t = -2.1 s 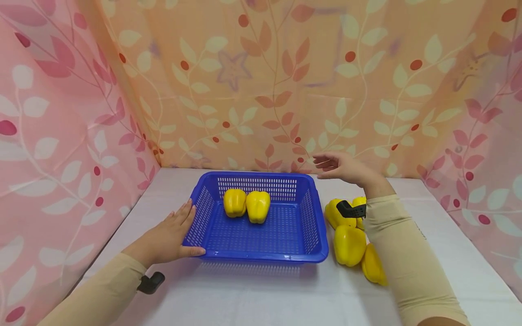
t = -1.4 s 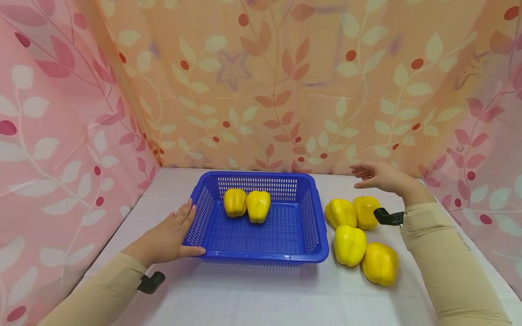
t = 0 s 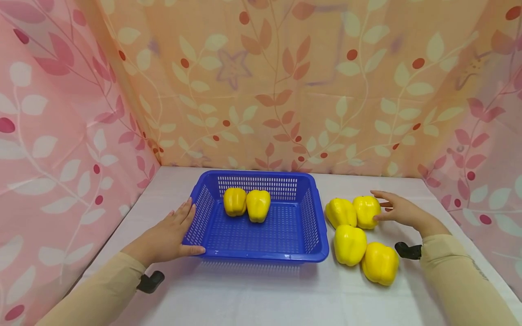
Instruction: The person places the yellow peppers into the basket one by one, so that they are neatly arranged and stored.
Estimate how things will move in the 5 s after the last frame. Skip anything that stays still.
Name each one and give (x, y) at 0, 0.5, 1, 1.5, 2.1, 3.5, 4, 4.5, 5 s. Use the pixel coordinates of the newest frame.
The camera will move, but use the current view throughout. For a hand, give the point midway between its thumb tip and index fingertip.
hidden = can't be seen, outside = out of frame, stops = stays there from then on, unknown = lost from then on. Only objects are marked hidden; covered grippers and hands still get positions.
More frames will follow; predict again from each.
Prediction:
yellow bell pepper: (366, 212) (366, 212) (366, 211) (366, 210) (366, 208) (361, 188) (337, 179) (311, 178) (292, 179)
right hand: (372, 206) (371, 208) (369, 209) (368, 209) (370, 207) (367, 185) (341, 175) (314, 173) (294, 176)

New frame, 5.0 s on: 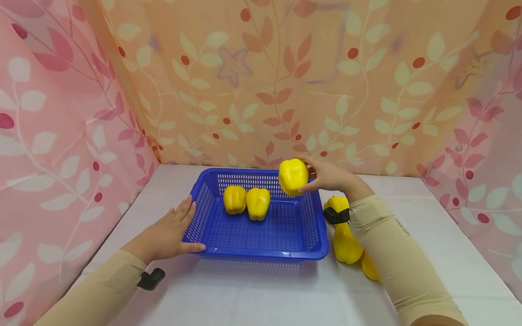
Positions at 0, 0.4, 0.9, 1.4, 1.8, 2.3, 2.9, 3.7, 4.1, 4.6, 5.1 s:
yellow bell pepper: (293, 177) (285, 181) (280, 186) (278, 187) (278, 189) (280, 190) (280, 193) (275, 200) stops
right hand: (294, 174) (285, 180) (279, 184) (276, 186) (277, 186) (280, 189) (280, 192) (276, 198) stops

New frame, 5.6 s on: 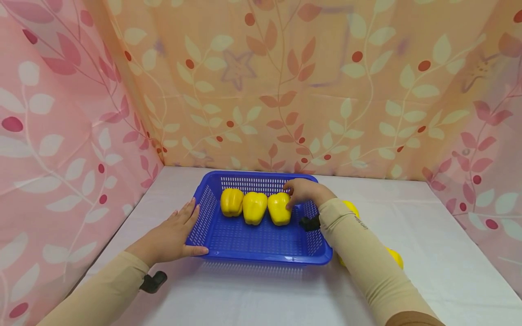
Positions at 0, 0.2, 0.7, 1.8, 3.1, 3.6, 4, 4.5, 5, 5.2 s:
yellow bell pepper: (396, 259) (396, 259) (396, 259) (396, 259) (396, 259) (396, 259) (396, 259) (392, 275) (389, 273) (388, 270)
right hand: (283, 199) (284, 196) (288, 189) (308, 184) (363, 215) (378, 239) (381, 248) (383, 253) stops

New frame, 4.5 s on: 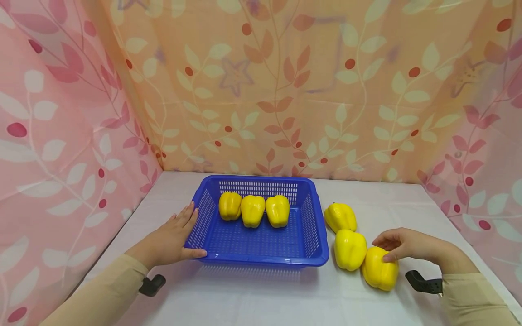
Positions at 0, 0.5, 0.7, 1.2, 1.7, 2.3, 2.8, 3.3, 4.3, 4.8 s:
yellow bell pepper: (380, 268) (380, 268) (380, 267) (380, 263) (381, 252) (379, 243) stops
right hand: (378, 254) (379, 256) (379, 254) (382, 251) (382, 240) (378, 232) (382, 229) (384, 240) stops

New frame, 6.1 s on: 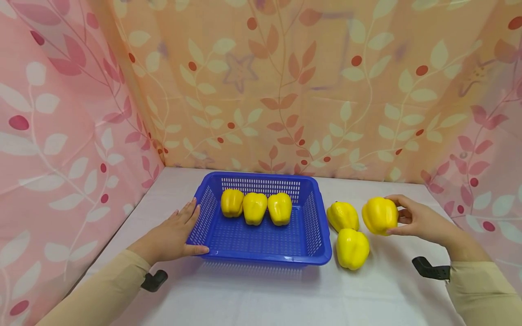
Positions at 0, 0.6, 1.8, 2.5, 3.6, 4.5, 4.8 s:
yellow bell pepper: (380, 216) (359, 203) (299, 195) (263, 202) (238, 216) (234, 227) (232, 233)
right hand: (385, 217) (364, 203) (302, 195) (265, 204) (239, 215) (233, 226) (232, 233)

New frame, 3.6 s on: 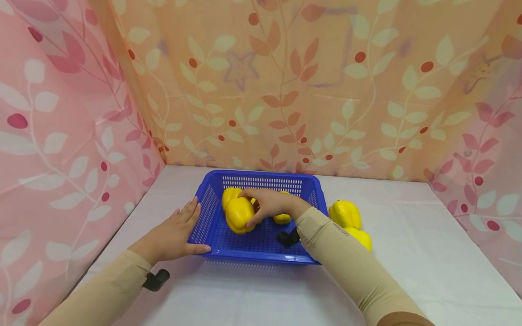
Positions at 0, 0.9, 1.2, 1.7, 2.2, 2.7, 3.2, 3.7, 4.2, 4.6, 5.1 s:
yellow bell pepper: (240, 215) (236, 226) (234, 231) (234, 233) (234, 235) (231, 236) stops
right hand: (240, 214) (234, 225) (233, 232) (235, 235) (236, 235) (233, 234) (232, 234) (234, 230) (236, 219) (242, 212) (258, 203)

